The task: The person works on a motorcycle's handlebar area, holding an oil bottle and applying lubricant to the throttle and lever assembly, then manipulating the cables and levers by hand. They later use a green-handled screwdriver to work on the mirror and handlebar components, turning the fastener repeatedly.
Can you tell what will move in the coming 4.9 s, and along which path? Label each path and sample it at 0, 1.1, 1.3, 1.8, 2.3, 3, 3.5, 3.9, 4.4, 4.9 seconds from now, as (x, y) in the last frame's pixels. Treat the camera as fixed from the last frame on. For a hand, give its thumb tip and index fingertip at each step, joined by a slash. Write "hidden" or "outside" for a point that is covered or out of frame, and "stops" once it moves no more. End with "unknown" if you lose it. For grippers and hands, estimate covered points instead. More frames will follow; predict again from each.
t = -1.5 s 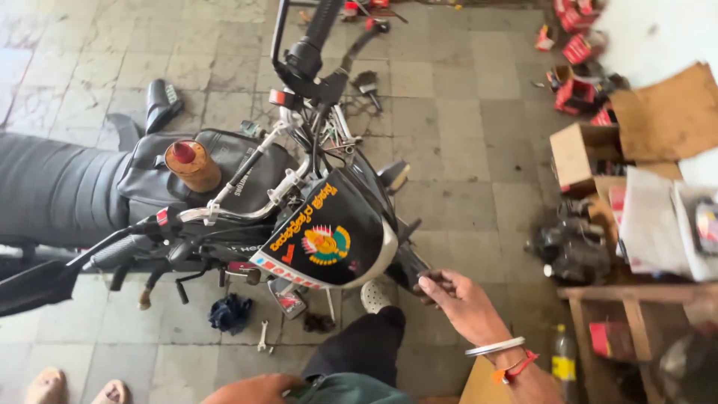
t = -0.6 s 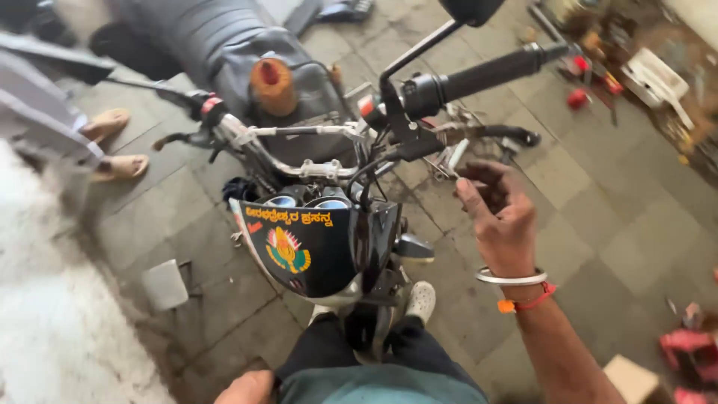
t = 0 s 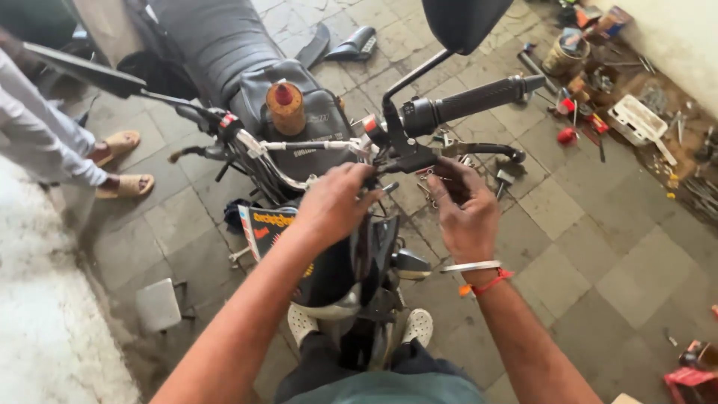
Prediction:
black control cable with metal end: (372, 176) (387, 177) (393, 174) (388, 175) (387, 173) (387, 188) (420, 214) (424, 200) (427, 197) (429, 193)
black clutch lever: (473, 148) (473, 148) (473, 148) (473, 148) (473, 148) (473, 148) (473, 148) (492, 135) (488, 158) (489, 155)
left hand: (381, 189)/(368, 169) (395, 195)/(380, 186) (388, 191)/(376, 185) (397, 195)/(379, 187) (391, 183)/(379, 188) (385, 197)/(383, 183) (415, 233)/(405, 217) (471, 147)/(463, 143) (455, 168)/(457, 143) (460, 165)/(457, 147)
right hand: (432, 180)/(441, 161) (402, 164)/(409, 157) (412, 179)/(415, 169) (418, 197)/(414, 192) (416, 177)/(407, 182) (393, 184)/(391, 187) (421, 208)/(424, 217) (422, 198)/(417, 194) (443, 177)/(419, 197) (443, 174)/(423, 197)

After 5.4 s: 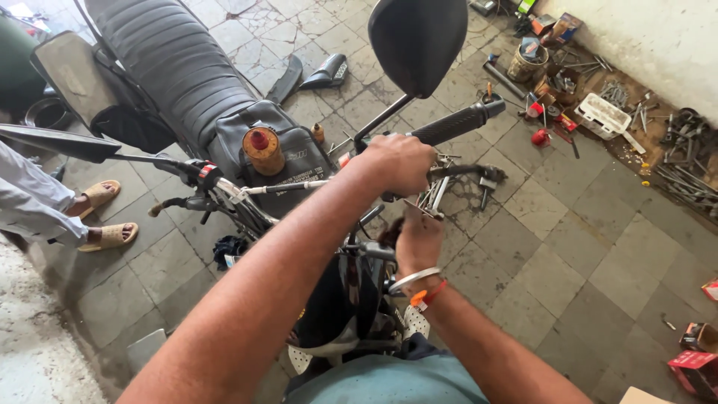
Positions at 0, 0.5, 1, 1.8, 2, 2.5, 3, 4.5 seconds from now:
orange oil bottle with red nozzle: (264, 150) (264, 150) (264, 150) (264, 150) (264, 150) (264, 150) (264, 150) (249, 119)
black control cable with metal end: (388, 233) (359, 243) (343, 240) (329, 241) (329, 240) (330, 244) (331, 244) (323, 238)
black clutch lever: (452, 171) (433, 180) stops
left hand: (416, 184)/(418, 174) (348, 193)/(351, 182) (338, 244)/(348, 231) (341, 250)/(339, 247) (339, 252)/(336, 247) (341, 250)/(338, 246) (341, 251)/(339, 249) (333, 256)/(319, 218)
right hand: (410, 205)/(396, 227) (370, 246)/(362, 227) (355, 253)/(351, 242) (348, 237)/(328, 225) (337, 245)/(321, 219) (349, 230)/(335, 224) (342, 229)/(335, 226) (227, 139)/(255, 96)

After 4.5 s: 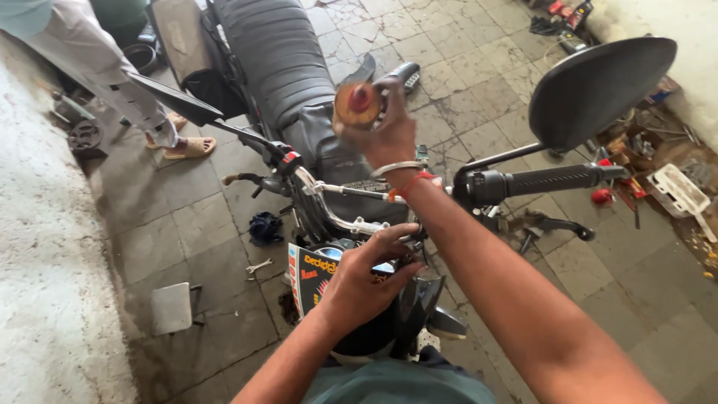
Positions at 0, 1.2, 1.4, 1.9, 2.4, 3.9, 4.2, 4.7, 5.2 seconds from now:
orange oil bottle with red nozzle: (359, 108) (478, 267) (476, 256) (476, 254) (477, 256) (478, 261) (478, 262) (478, 270) (499, 277)
left hand: (417, 268)/(414, 227) (420, 238)/(424, 227) (421, 237)/(425, 226) (421, 239)/(425, 225) (424, 242)/(425, 229) (427, 246)/(429, 233) (425, 247)/(428, 235) (423, 246)/(426, 232) (417, 237)/(418, 225)
right hand: (336, 122)/(374, 88) (460, 292)/(478, 229) (460, 284)/(474, 217) (456, 277)/(473, 213) (457, 282)/(471, 215) (460, 282)/(474, 223) (461, 283)/(473, 224) (462, 289)/(473, 230) (476, 296)/(502, 238)

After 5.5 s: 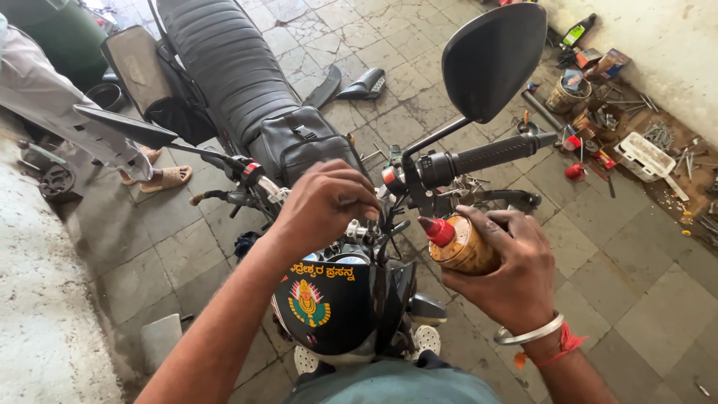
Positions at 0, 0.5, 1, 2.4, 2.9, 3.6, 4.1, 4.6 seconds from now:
black control cable with metal end: (376, 227) (376, 224) (376, 221) (379, 198) stops
left hand: (378, 217)/(375, 206) (380, 216)/(376, 205) (380, 213)/(378, 201) (379, 189)/(377, 182) (373, 190)/(374, 182) (374, 182)/(374, 179) (373, 194)/(378, 187) (371, 188)/(375, 178)

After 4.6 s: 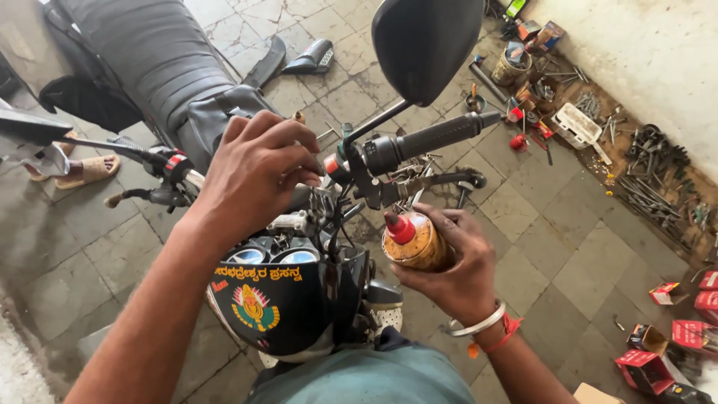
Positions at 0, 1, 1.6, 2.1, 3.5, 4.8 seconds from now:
orange oil bottle with red nozzle: (416, 242) (406, 233) (366, 202) (364, 198) (388, 225) (405, 239)
left hand: (313, 183)/(316, 172) (323, 182)/(319, 172) (319, 186)/(320, 178) (318, 186)/(320, 175) (318, 195)/(317, 180) (319, 194)/(311, 186)
right hand: (396, 267)/(418, 205) (390, 258)/(405, 194) (361, 227)/(359, 162) (365, 215)/(354, 161) (379, 244)/(384, 189) (394, 260)/(404, 203)

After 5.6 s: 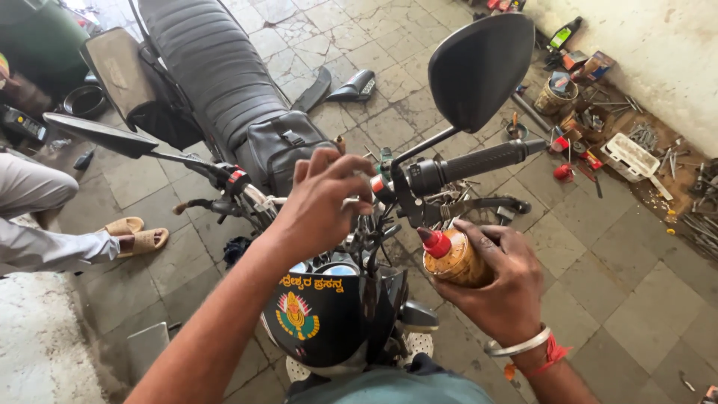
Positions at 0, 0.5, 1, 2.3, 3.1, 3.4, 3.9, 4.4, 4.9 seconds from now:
orange oil bottle with red nozzle: (454, 257) (457, 258) (455, 258) (461, 257) (460, 258) (461, 258) (464, 258) (465, 257) (426, 223)
black control cable with metal end: (368, 219) (369, 217) (371, 215) (369, 206) (372, 203) (368, 209) (370, 214) (372, 215) (367, 205)
left hand: (368, 209)/(369, 203) (369, 207)/(367, 202) (373, 210)/(369, 203) (368, 193)/(368, 192) (372, 194)/(374, 184) (372, 199)/(367, 194) (371, 206)/(374, 195) (377, 211)/(376, 201) (369, 200)/(369, 187)
right hand: (438, 275)/(457, 220) (437, 277)/(459, 222) (435, 278)/(461, 224) (440, 276)/(465, 224) (438, 277)/(466, 223) (438, 277)/(467, 223) (444, 278)/(470, 224) (445, 278)/(473, 224) (413, 245)/(422, 185)

